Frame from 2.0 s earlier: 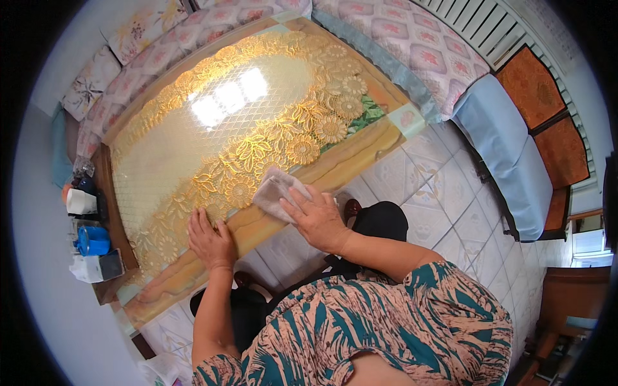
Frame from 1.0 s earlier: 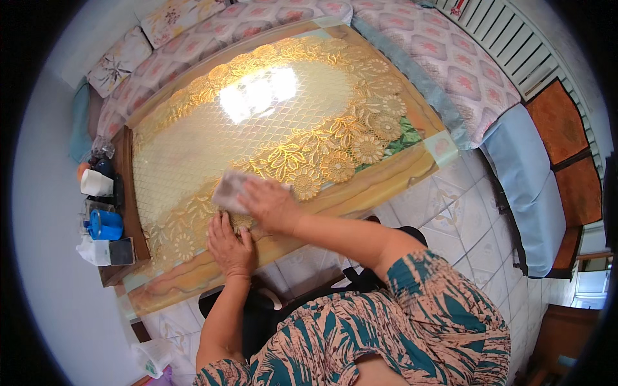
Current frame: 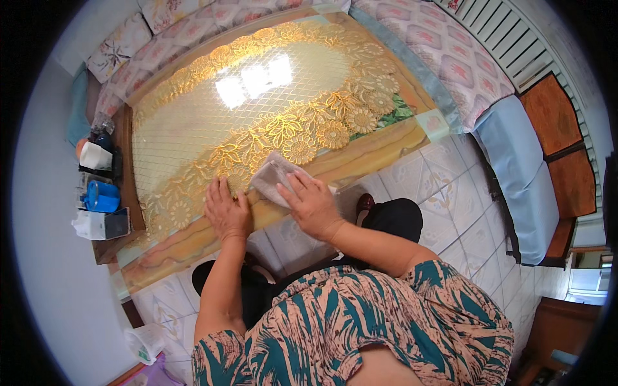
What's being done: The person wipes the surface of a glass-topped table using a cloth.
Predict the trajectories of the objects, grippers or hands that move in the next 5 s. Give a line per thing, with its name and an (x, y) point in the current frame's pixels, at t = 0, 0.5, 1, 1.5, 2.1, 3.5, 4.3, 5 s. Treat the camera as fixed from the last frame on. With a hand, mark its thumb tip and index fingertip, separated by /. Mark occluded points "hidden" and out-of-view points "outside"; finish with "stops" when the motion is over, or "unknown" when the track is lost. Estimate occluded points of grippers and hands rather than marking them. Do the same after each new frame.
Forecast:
grayish-pink wiping cloth: (277, 179) (363, 129) (244, 183) (256, 181) (236, 183) (214, 194) (159, 206) (248, 203)
left hand: (239, 194)/(222, 178) (240, 191)/(223, 176) (229, 191)/(222, 194) (255, 187)/(228, 174) (252, 206)/(228, 180) (229, 212)/(214, 193) (169, 215)/(157, 203) (255, 226)/(247, 205)
right hand: (298, 203)/(285, 183) (354, 155)/(362, 131) (257, 194)/(255, 168) (341, 157)/(352, 137) (332, 155)/(347, 133) (343, 154)/(353, 132) (327, 201)/(341, 181) (333, 194)/(338, 170)

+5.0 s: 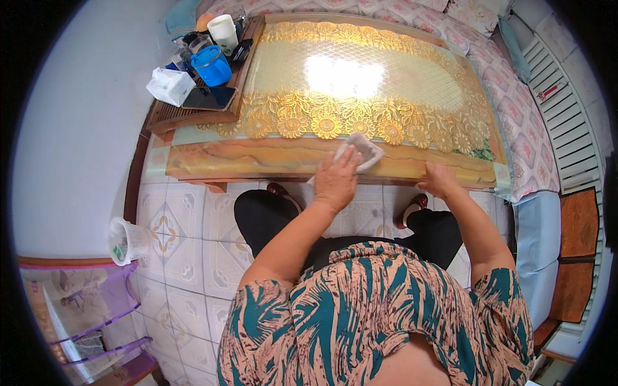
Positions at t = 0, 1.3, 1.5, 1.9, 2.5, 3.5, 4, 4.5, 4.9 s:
grayish-pink wiping cloth: (357, 153) (161, 151) (186, 148) (286, 136) (381, 135) (181, 220) (238, 188) (233, 189) (196, 197)
left hand: (351, 176)/(355, 154) (167, 160)/(160, 149) (195, 166)/(187, 149) (283, 158)/(281, 136) (373, 149)/(381, 131) (171, 211)/(172, 210) (229, 174)/(237, 163) (217, 174)/(223, 170) (185, 183)/(190, 172)
right hand: (418, 187)/(428, 172) (416, 194)/(424, 180) (414, 193)/(422, 181) (415, 192)/(420, 182) (411, 188)/(415, 180) (417, 184)/(420, 177) (421, 189)/(426, 180) stops

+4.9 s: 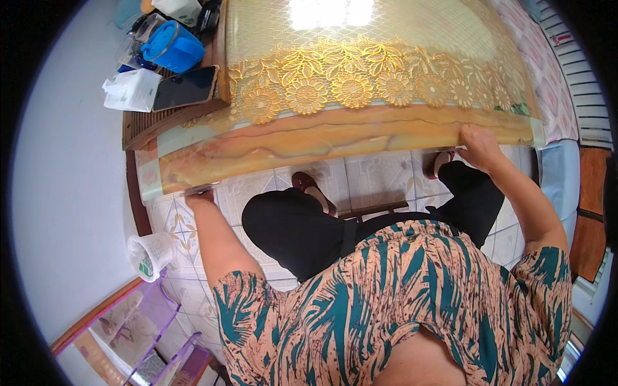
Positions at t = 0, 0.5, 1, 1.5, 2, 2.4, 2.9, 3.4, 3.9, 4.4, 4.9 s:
grayish-pink wiping cloth: (200, 189) (276, 168) (311, 159) (360, 147) (388, 146) (287, 157) (413, 163) (413, 167) (473, 150) (438, 157) (508, 154)
left hand: (184, 178)/(186, 164) (293, 150)/(287, 140) (297, 142)/(307, 131) (346, 125)/(357, 120) (375, 126)/(387, 123) (273, 144)/(281, 135) (403, 147)/(412, 149) (386, 163)/(386, 160) (415, 102)/(409, 80) (414, 102)/(407, 78) (419, 98)/(411, 72)
right hand: (460, 152)/(465, 140) (460, 148)/(461, 137) (450, 143)/(454, 132) (434, 196)/(439, 193) (436, 198)/(439, 197) (424, 195)/(427, 196) (435, 158)/(418, 166) (410, 166)/(405, 165) (477, 146)/(475, 142) (446, 153)/(442, 146) (495, 151)/(500, 150)

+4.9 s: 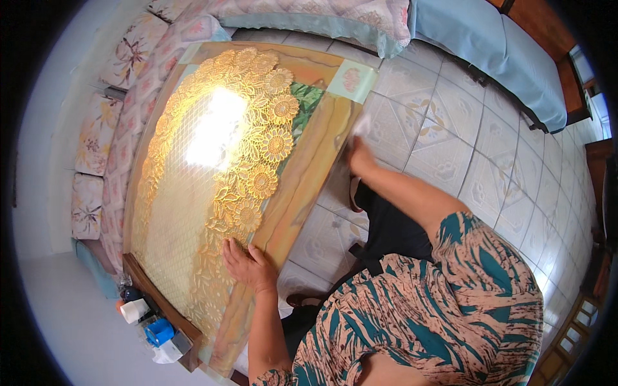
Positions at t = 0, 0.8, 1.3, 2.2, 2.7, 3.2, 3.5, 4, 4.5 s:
grayish-pink wiping cloth: (358, 133) (315, 231) (335, 186) (307, 279) (282, 272) (266, 311) (257, 341) (261, 350) (270, 315)
left hand: (250, 246)/(232, 239) (247, 255)/(227, 247) (248, 242)/(227, 236) (285, 278)/(292, 269) (274, 273)/(273, 268) (257, 312)/(254, 309) (235, 346)/(235, 341) (237, 352)/(236, 346) (258, 320)/(256, 313)
right hand: (347, 151)/(352, 140) (308, 205)/(301, 205) (318, 176)/(312, 174) (301, 280)/(302, 276) (239, 290)/(219, 285) (249, 305)/(221, 292) (251, 310)/(222, 296) (256, 313)/(225, 299) (249, 309)/(228, 299)

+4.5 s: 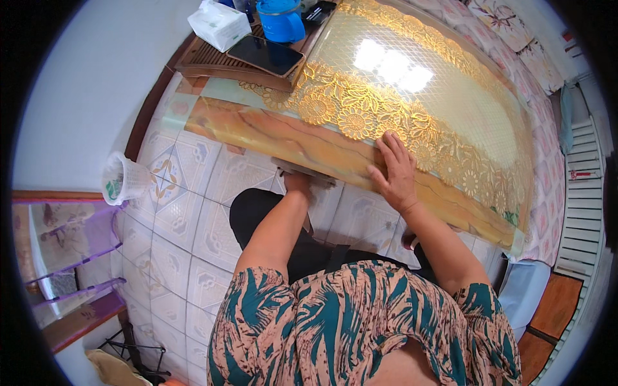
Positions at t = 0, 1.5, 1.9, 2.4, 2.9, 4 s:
grayish-pink wiping cloth: (304, 174) (243, 150) (192, 143) (259, 157) (302, 155) (344, 161)
left hand: (299, 161)/(300, 156) (238, 145)/(233, 138) (191, 138)/(190, 133) (258, 137)/(257, 131) (296, 147)/(294, 142) (345, 149)/(345, 143)
right hand: (372, 168)/(382, 142) (409, 240)/(408, 234) (408, 244)/(408, 238) (403, 239)/(402, 233) (406, 233)/(404, 226) (412, 234)/(410, 228)

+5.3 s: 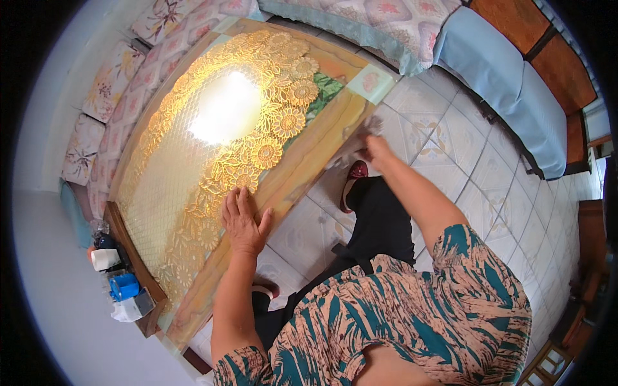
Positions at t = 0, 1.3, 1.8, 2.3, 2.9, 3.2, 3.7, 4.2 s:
grayish-pink wiping cloth: (359, 140) (259, 172) (349, 80) (316, 71) (283, 161) (363, 86) (255, 98) (223, 114)
left hand: (271, 210)/(246, 188) (264, 217)/(241, 198) (270, 219)/(245, 198) (267, 220)/(241, 203) (251, 219)/(237, 207) (251, 219)/(237, 208) (251, 224)/(237, 213) (253, 225)/(239, 211)
right hand: (360, 134)/(359, 131) (280, 191)/(266, 172) (339, 103)/(342, 86) (325, 95)/(319, 82) (307, 183)/(294, 165) (347, 105)/(355, 87) (269, 107)/(261, 99) (236, 131)/(220, 116)

